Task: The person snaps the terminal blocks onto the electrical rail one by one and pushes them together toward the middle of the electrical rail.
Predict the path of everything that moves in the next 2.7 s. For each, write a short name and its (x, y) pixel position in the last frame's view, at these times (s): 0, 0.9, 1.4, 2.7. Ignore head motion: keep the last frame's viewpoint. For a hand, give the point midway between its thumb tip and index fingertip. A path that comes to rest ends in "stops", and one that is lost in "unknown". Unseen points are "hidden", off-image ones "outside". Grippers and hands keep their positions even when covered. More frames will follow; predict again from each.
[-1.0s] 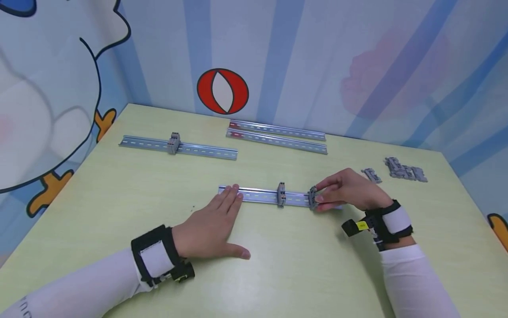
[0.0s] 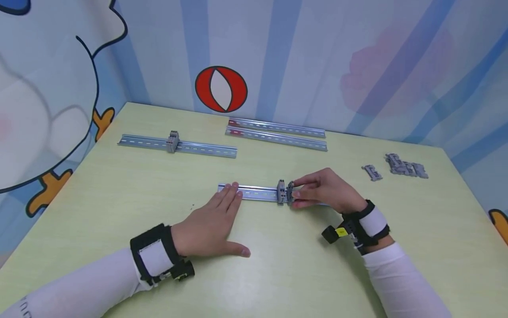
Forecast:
slotted metal rail: (281, 195) (281, 195) (284, 194) (294, 167)
gray terminal block: (281, 192) (281, 192) (284, 189) (293, 164)
gray terminal block: (291, 193) (285, 193) (288, 190) (297, 164)
right hand: (289, 188) (288, 186) (321, 195) (324, 153)

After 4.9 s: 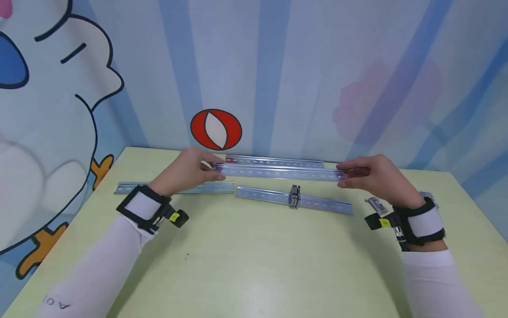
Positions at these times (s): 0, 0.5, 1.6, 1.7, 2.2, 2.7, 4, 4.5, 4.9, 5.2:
gray terminal block: (378, 206) (378, 206) (378, 206) (378, 206) (372, 200) (374, 203) (348, 228) (346, 227) (346, 228) (339, 228)

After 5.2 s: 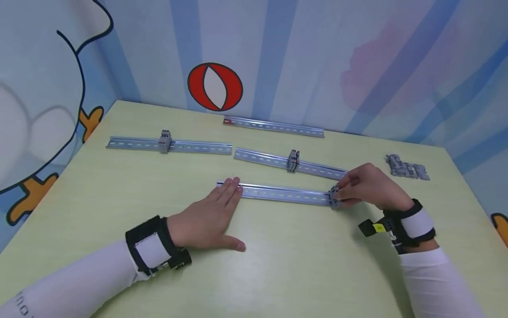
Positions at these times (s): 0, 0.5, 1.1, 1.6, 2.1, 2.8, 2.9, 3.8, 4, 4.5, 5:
gray terminal block: (335, 197) (320, 196) (304, 194) (289, 193) (282, 191) stops
right hand: (329, 192) (314, 190) (299, 187) (286, 186) (278, 185) (315, 162) (324, 158) (392, 156) (391, 159) (389, 162) (384, 158)

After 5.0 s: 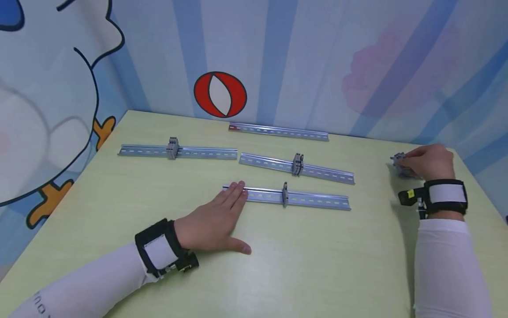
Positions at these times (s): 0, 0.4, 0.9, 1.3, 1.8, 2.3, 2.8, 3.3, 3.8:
gray terminal block: (399, 160) (390, 156) (367, 174) (352, 199) (348, 200) (347, 200) (347, 199) (333, 198) (313, 196)
right hand: (389, 160) (381, 156) (356, 169) (343, 192) (341, 192) (339, 193) (340, 193) (328, 192) (308, 190)

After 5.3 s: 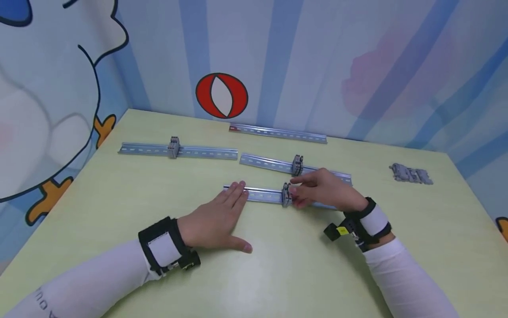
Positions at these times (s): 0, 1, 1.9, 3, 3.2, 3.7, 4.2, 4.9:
gray terminal block: hidden hidden (398, 172) (371, 184) (359, 193) (347, 202) stops
right hand: (287, 186) (385, 158) (389, 167) (358, 179) (347, 187) (339, 196) (338, 194) (335, 192)

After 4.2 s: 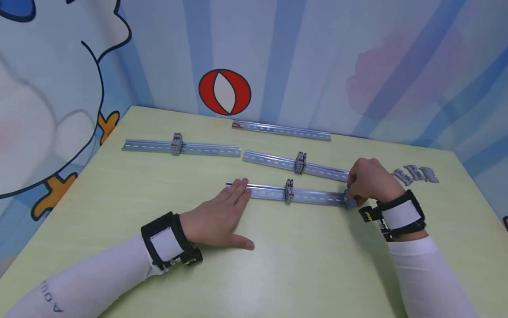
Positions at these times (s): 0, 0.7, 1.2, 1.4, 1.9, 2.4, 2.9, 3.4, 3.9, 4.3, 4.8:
gray terminal block: (350, 199) (348, 201) (348, 197) (348, 197) (349, 197) (347, 197) (336, 195) (318, 194) (301, 192) (295, 191) (293, 192)
right hand: (341, 192) (339, 190) (344, 190) (344, 190) (343, 190) (341, 192) (331, 190) (315, 188) (300, 186) stops

